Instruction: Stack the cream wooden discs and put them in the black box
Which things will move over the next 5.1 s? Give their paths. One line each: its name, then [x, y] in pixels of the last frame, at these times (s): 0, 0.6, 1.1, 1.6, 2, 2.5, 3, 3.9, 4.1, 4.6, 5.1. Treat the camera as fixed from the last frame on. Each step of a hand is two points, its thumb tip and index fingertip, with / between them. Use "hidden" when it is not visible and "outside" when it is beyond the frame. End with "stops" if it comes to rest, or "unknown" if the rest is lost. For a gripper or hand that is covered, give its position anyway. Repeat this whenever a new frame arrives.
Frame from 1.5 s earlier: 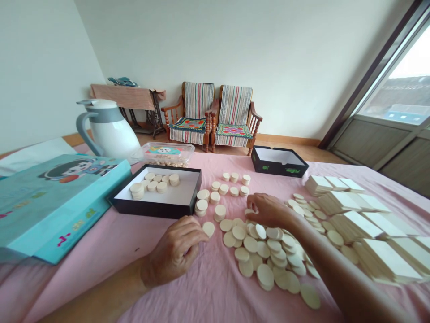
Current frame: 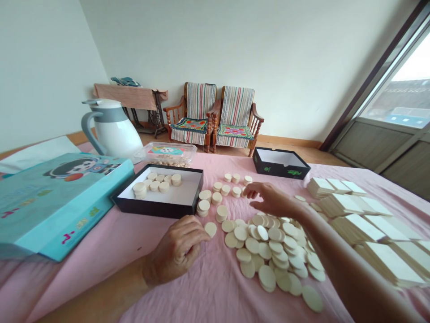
cream wooden disc: hidden hidden [261, 220] [261, 219] [238, 203] [237, 204] [241, 204] [240, 205] hidden hidden hidden
cream wooden disc: hidden hidden hidden hidden hidden hidden hidden [255, 200] [241, 201] stops
right hand: [255, 203]/[245, 199] [247, 206]/[241, 201] [248, 203]/[245, 202] [268, 224]/[257, 216] [236, 206]/[238, 203] [236, 209]/[235, 202] [244, 209]/[239, 200] [256, 203]/[253, 198] [241, 204]/[243, 200] [252, 216]/[253, 212] [262, 216]/[254, 216]

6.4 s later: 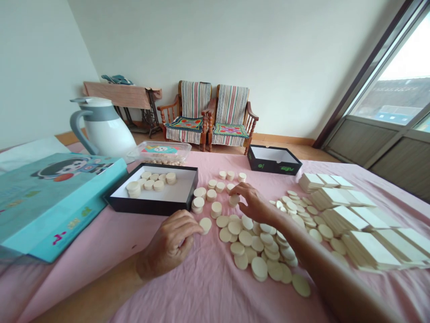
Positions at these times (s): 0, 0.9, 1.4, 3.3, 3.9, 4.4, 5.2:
cream wooden disc: hidden [246, 217] [243, 191] hidden hidden hidden hidden
right hand: [245, 203]/[230, 198] [255, 223]/[243, 219] [243, 191]/[239, 197] [280, 211]/[275, 202] [278, 212]/[273, 206] stops

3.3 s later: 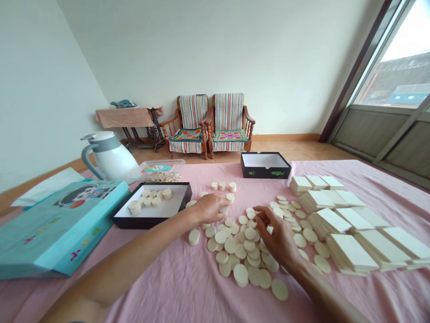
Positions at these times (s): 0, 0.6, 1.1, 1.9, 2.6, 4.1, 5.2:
cream wooden disc: hidden hidden hidden hidden hidden [230, 228] [228, 213]
right hand: [259, 220]/[254, 212] [258, 220]/[254, 215] [258, 221]/[254, 216] [258, 221]/[253, 217] [234, 225]/[229, 221] [227, 229]/[219, 224] [230, 216]/[225, 210]

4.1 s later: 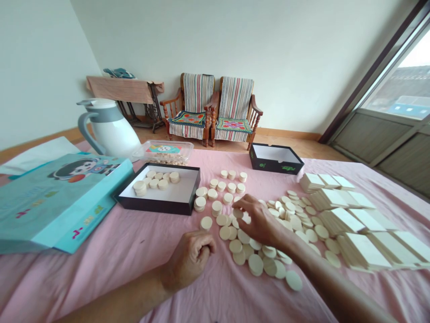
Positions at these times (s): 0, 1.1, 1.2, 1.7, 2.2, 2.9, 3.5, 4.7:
cream wooden disc: [247, 218] [240, 203] [240, 202] [240, 202] hidden hidden hidden hidden
cream wooden disc: hidden [246, 219] [246, 219] [246, 218] [240, 201] [239, 201] [239, 201] hidden
right hand: [242, 218]/[234, 213] [242, 205]/[236, 199] [243, 206]/[237, 199] [248, 223]/[245, 217] [246, 205]/[238, 198] [249, 227]/[232, 224] [244, 226]/[238, 219] [232, 225]/[234, 217]

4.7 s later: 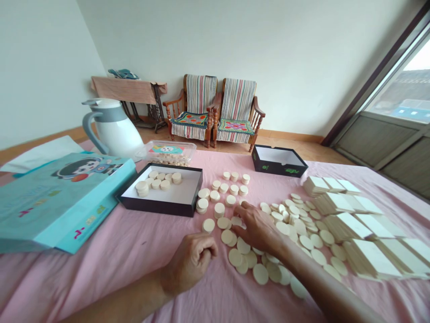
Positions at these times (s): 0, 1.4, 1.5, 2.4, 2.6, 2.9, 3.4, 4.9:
cream wooden disc: [223, 223] [221, 223] [221, 223] [219, 208] stops
cream wooden disc: hidden hidden hidden [233, 221] [233, 221] [241, 205] [244, 202] [244, 202]
right hand: [235, 228]/[237, 220] [235, 228]/[217, 232] [234, 229]/[216, 234] [247, 220]/[231, 216] [238, 228]/[225, 224] [245, 209]/[238, 203] [254, 189]/[256, 192] [261, 193]/[255, 188]

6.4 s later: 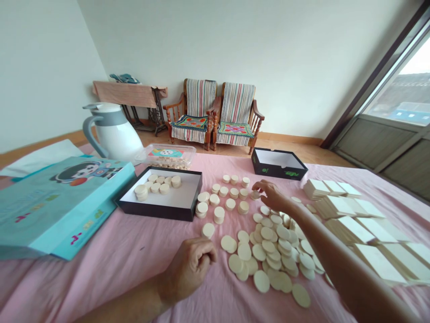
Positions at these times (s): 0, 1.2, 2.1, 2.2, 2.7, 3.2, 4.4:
cream wooden disc: [258, 217] [258, 217] [258, 216] [258, 218] [257, 192] stops
right hand: [266, 196]/[254, 192] [266, 207]/[259, 203] [257, 216]/[261, 214] [257, 218]/[260, 217] [259, 195]/[255, 187] [267, 205]/[259, 200] [285, 216]/[283, 212]

